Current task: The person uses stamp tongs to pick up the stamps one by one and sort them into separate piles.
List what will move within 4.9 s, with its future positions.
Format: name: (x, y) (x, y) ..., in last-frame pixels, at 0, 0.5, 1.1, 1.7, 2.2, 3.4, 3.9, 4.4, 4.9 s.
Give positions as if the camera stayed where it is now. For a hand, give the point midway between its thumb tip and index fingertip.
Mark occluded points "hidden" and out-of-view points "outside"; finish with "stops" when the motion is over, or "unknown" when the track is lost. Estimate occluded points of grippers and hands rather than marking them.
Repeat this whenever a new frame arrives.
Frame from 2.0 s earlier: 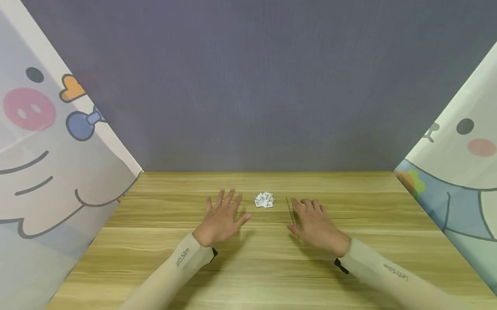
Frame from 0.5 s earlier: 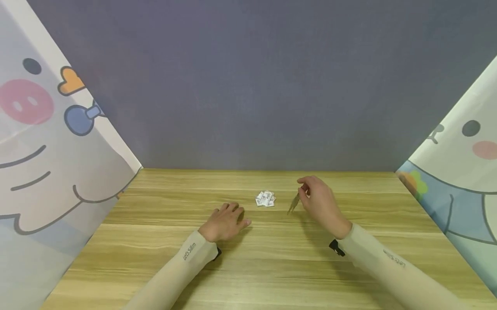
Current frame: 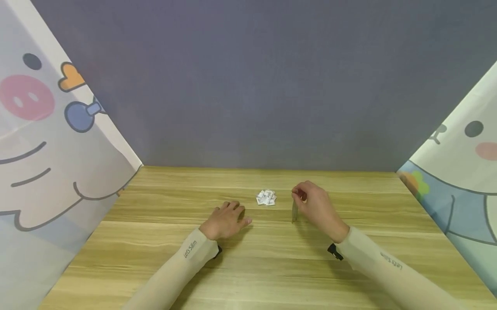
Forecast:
metal stamp tongs: (295, 208) (299, 204) (289, 185) (285, 182) (283, 182) (284, 176) (293, 173) (312, 169) (325, 172)
white postage stamp: hidden hidden hidden hidden hidden (268, 187) (275, 184) (293, 181) (309, 185)
left hand: (247, 217) (247, 217) (264, 211) (268, 213) stops
right hand: (294, 198) (295, 212) (286, 188) (281, 185) (279, 185) (279, 178) (288, 173) (308, 170) (323, 172)

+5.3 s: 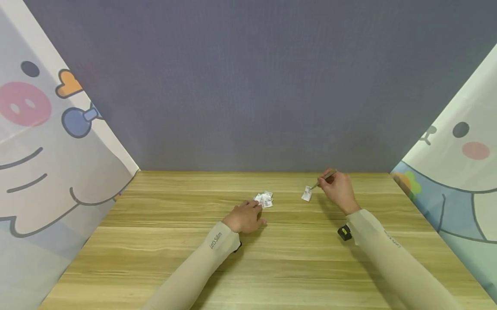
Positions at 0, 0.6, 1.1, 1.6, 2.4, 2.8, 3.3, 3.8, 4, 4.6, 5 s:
metal stamp tongs: (323, 181) (324, 184) (323, 183) (310, 182) (279, 184) (277, 184) (278, 184) (288, 177) (295, 174) (321, 175) (323, 178)
white postage stamp: hidden hidden hidden hidden hidden (267, 199) (267, 199) (274, 193) (278, 189) (303, 189) (307, 193)
right hand: (322, 181) (324, 184) (323, 182) (307, 183) (275, 186) (273, 186) (275, 186) (285, 179) (290, 176) (317, 175) (322, 179)

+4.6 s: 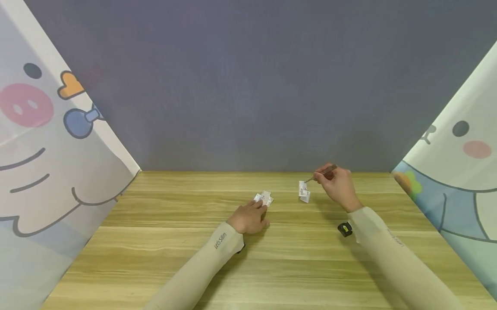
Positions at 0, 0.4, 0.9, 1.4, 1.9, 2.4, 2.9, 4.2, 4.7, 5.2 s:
metal stamp tongs: (321, 175) (323, 178) (323, 181) (323, 182) (307, 178) (285, 182) (280, 182) (280, 178) (282, 174) (279, 173)
pale pink postage stamp: hidden hidden (266, 196) (266, 196) (266, 196) (266, 196) (266, 196) (266, 192) (266, 187) (264, 186)
right hand: (317, 175) (322, 179) (321, 183) (322, 182) (305, 179) (283, 183) (276, 183) (276, 179) (277, 175) (275, 174)

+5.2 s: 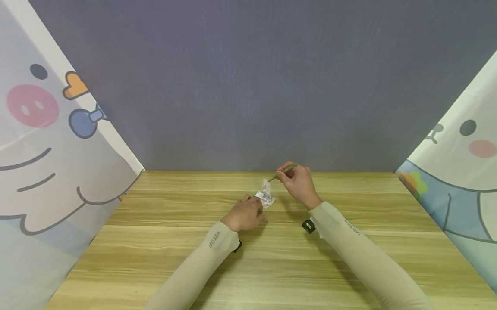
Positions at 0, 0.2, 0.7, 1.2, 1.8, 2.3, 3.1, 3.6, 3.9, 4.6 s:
metal stamp tongs: (282, 173) (279, 174) (260, 174) (240, 179) (231, 184) (234, 182) (260, 177) (269, 180) stops
pale pink postage stamp: (266, 186) (263, 187) (245, 190) (229, 195) (220, 199) stops
left hand: (264, 217) (259, 212) (240, 211) (225, 211) (221, 215) (221, 216) (226, 214) (244, 214) (260, 213) (264, 215)
right hand: (277, 174) (273, 174) (254, 176) (235, 180) (226, 185) (230, 183) (256, 179) (266, 181) stops

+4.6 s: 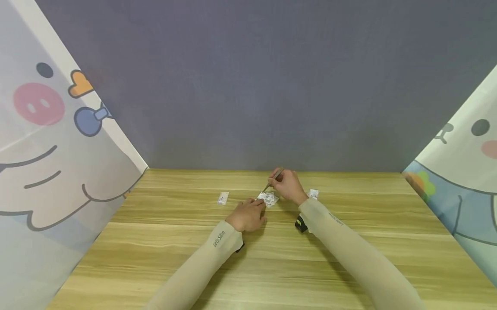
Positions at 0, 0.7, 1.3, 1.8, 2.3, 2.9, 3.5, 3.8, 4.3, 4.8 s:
metal stamp tongs: (273, 180) (272, 181) (280, 177) (298, 170) (320, 173) (328, 179) (320, 178) (307, 180) (295, 182) (280, 184)
white postage stamp: hidden hidden (272, 195) (286, 187) (308, 191) (316, 197) stops
right hand: (269, 182) (268, 182) (277, 178) (294, 170) (318, 173) (328, 180) (318, 180) (305, 183) (292, 185) (277, 184)

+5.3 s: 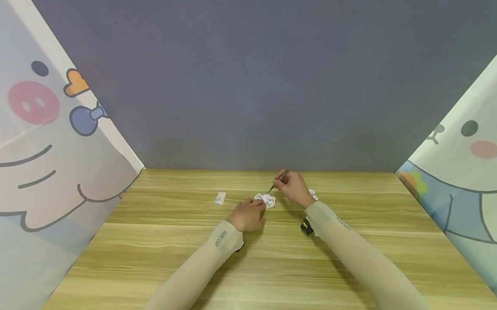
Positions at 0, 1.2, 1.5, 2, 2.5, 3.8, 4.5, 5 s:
metal stamp tongs: (278, 182) (281, 180) (292, 172) (312, 172) (325, 178) (311, 177) (281, 181) (276, 182)
white postage stamp: (269, 199) (271, 196) (280, 189) (299, 188) (311, 194) stops
right hand: (274, 183) (277, 181) (288, 173) (309, 173) (324, 180) (308, 181) (278, 183) (273, 184)

